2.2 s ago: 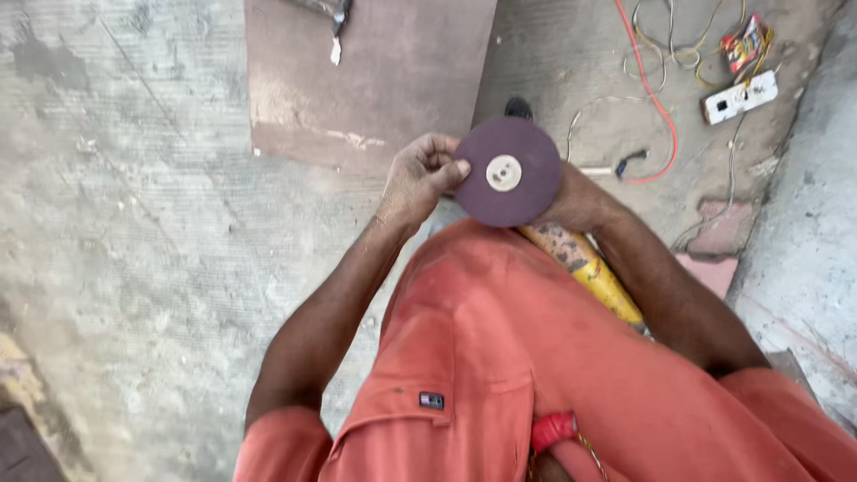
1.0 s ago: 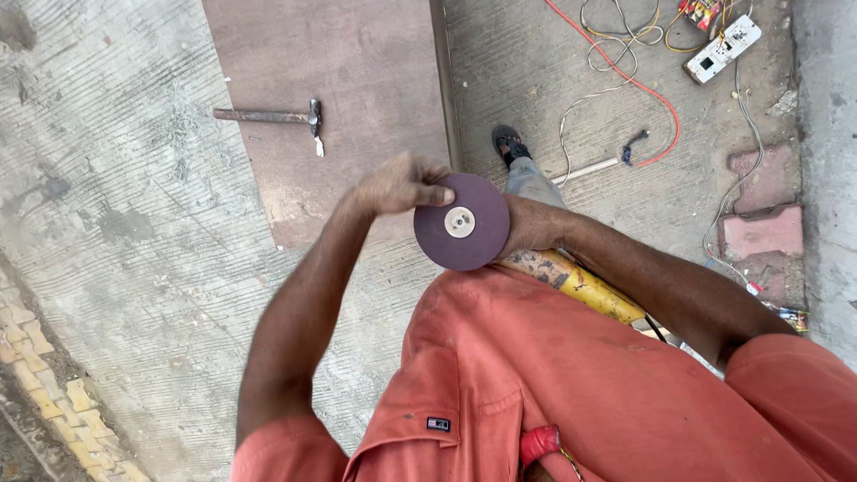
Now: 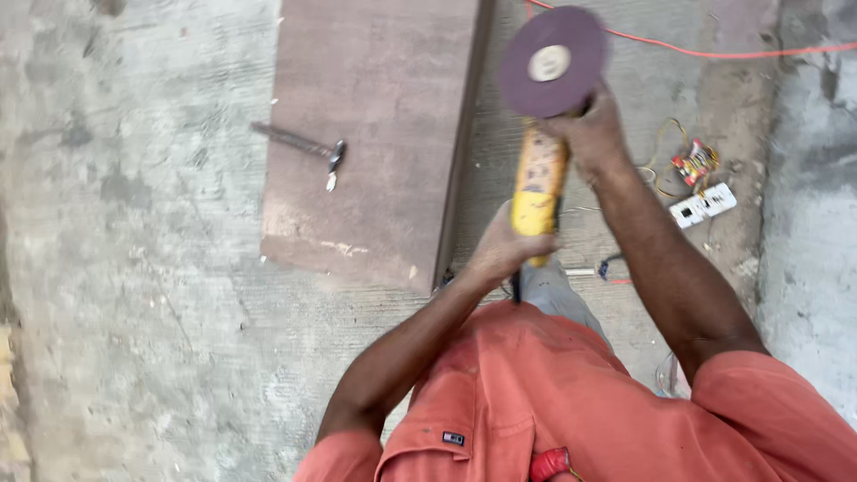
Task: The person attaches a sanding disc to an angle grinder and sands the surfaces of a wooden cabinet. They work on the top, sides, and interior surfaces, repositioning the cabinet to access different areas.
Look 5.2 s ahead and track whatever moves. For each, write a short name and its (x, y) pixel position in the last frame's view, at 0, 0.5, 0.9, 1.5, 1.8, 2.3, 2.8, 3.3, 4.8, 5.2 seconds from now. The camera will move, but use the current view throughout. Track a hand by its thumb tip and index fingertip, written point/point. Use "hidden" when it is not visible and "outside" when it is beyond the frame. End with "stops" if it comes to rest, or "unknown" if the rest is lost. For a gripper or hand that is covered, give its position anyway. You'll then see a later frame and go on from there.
yellow angle grinder with sanding disc: (542, 154) (588, 132) (605, 123) (651, 102) (622, 101) (478, 147) (465, 126) (460, 131) (468, 81) (460, 107)
left hand: (561, 242)/(541, 207) (565, 209)/(581, 203) (537, 195)/(533, 205) (578, 165)/(557, 155) (577, 180)/(553, 165) (488, 185)/(472, 180) (474, 163)/(452, 160) (475, 167)/(450, 163) (472, 132)/(448, 124) (471, 149)/(448, 146)
right hand: (543, 120)/(561, 69) (611, 124)/(564, 119) (605, 110)/(603, 100) (651, 78)/(657, 76) (617, 83)/(621, 77) (473, 146)/(470, 147) (459, 124)/(451, 132) (455, 128)/(446, 135) (470, 58)/(455, 69) (458, 96)/(444, 105)

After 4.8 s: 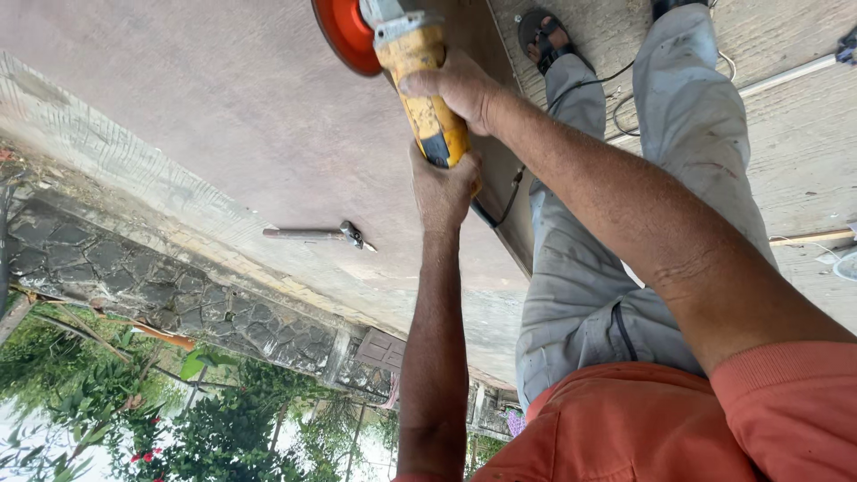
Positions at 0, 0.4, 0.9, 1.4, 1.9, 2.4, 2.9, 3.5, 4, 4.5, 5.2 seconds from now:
yellow angle grinder with sanding disc: (415, 70) (434, 113) (423, 106) outside (406, 76) outside outside (337, 13) outside outside outside
left hand: (477, 156)/(434, 138) (492, 193)/(457, 178) (476, 187)/(447, 172) (427, 90)/(381, 77) (465, 165)/(431, 152) (408, 79)/(374, 66) (363, 21)/(324, 13) (403, 111)/(369, 98) outside outside outside
right hand: (390, 89)/(381, 68) (420, 135)/(410, 118) (412, 129)/(404, 120) outside (394, 100)/(389, 88) outside outside (318, 33)/(321, 26) outside outside outside

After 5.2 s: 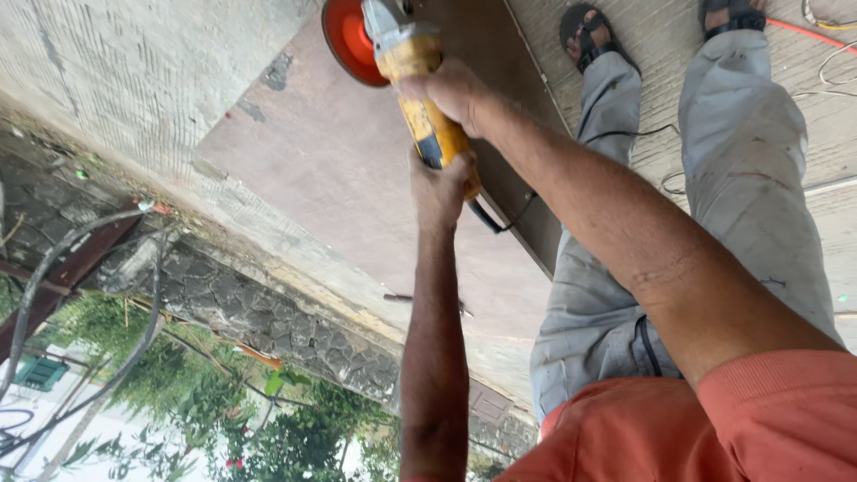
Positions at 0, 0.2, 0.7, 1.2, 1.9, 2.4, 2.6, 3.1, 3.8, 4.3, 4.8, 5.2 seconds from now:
yellow angle grinder with sanding disc: (411, 70) (431, 108) (473, 176) (449, 127) (424, 109) (458, 166) (410, 102) (442, 155) (413, 101) (427, 102) (479, 179) (501, 205)
left hand: (472, 157)/(439, 143) (485, 185)/(455, 171) (516, 242)/(484, 225) (495, 201)/(464, 188) (478, 190)/(445, 176) (504, 237)/(473, 224) (463, 180)/(429, 165) (492, 227)/(464, 213) (463, 182)/(432, 166) (478, 179)/(448, 163) (525, 248)/(492, 227) (544, 268)/(512, 248)
right hand: (398, 96)/(400, 89) (413, 125)/(417, 114) (460, 189)/(458, 175) (431, 140)/(436, 136) (407, 126)/(410, 120) (441, 179)/(440, 170) (389, 121)/(398, 112) (427, 176)/(427, 163) (388, 117)/(392, 109) (395, 114)/(397, 107) (462, 196)/(459, 181) (486, 220)/(480, 206)

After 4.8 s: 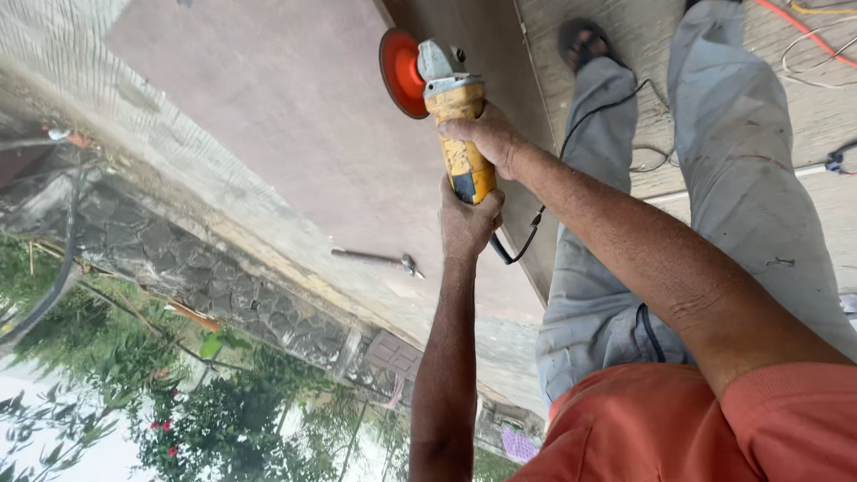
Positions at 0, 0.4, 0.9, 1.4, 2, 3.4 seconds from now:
yellow angle grinder with sanding disc: (455, 112) (476, 149) (489, 190) (427, 79) (474, 159) (599, 113)
left hand: (498, 197)/(463, 174) (513, 224)/(480, 201) (521, 257)/(489, 233) (471, 164)/(435, 141) (510, 233)/(473, 211) (395, 72)/(353, 64)
right hand: (436, 127)/(432, 114) (458, 161)/(452, 148) (478, 201)/(474, 190) (404, 93)/(403, 82) (461, 176)/(456, 161) (597, 91)/(565, 107)

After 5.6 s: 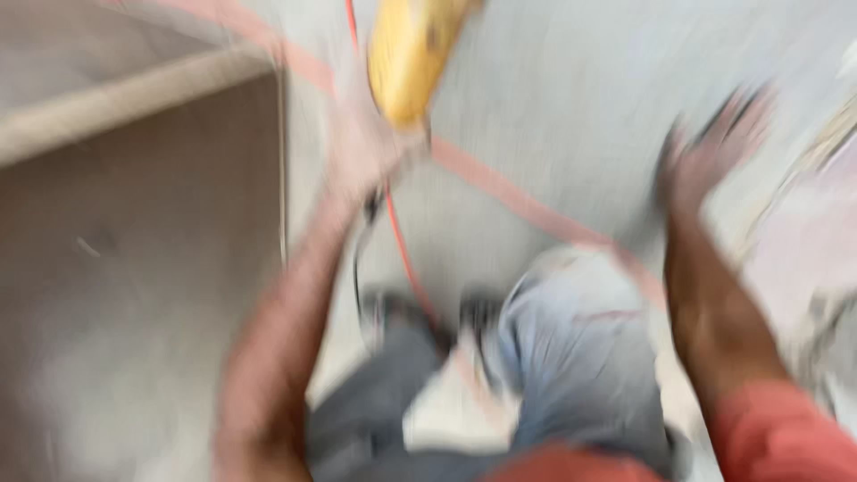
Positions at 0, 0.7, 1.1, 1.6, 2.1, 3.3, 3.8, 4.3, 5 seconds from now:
yellow angle grinder with sanding disc: (415, 47) (113, 265) (234, 381) (165, 429) outside outside outside (131, 476) (131, 443)
left hand: (420, 130)/(391, 61) (434, 301)/(223, 329) (404, 363)/(266, 379) (283, 367)/(206, 402) (201, 438)/(186, 456) (187, 456)/(178, 459) (187, 434)/(175, 433) (193, 417)/(178, 414) (202, 383)/(179, 388)
right hand: (670, 77)/(721, 48) (784, 87)/(812, 37) (541, 205)/(494, 151) (260, 449)/(182, 443) (226, 478)/outside outside outside (206, 474)/(140, 481) (206, 461)/(134, 458)

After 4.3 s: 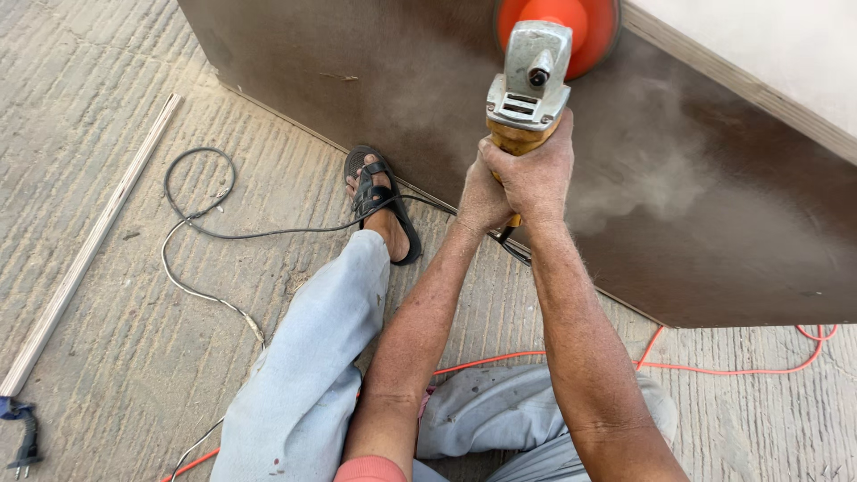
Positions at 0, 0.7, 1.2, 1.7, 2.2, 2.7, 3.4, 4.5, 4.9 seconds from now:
yellow angle grinder with sanding disc: (529, 96) (572, 138) (597, 159) (618, 185) (652, 213) (679, 232) (712, 256) (818, 301) (811, 278)
left hand: (544, 179)/(514, 144) (572, 211)/(548, 174) (592, 231)/(569, 189) (606, 250)/(581, 204) (633, 275)/(608, 220) (652, 294)/(632, 236) (675, 314)/(659, 253) (753, 357)/(767, 286) (762, 343)/(767, 267)
right hand: (485, 145)/(539, 112) (525, 174)/(579, 145) (554, 195)/(610, 165) (580, 217)/(636, 189) (610, 239)/(662, 215) (636, 256)/(685, 236) (668, 279)/(708, 260) (755, 316)/(792, 293) (748, 301)/(786, 274)

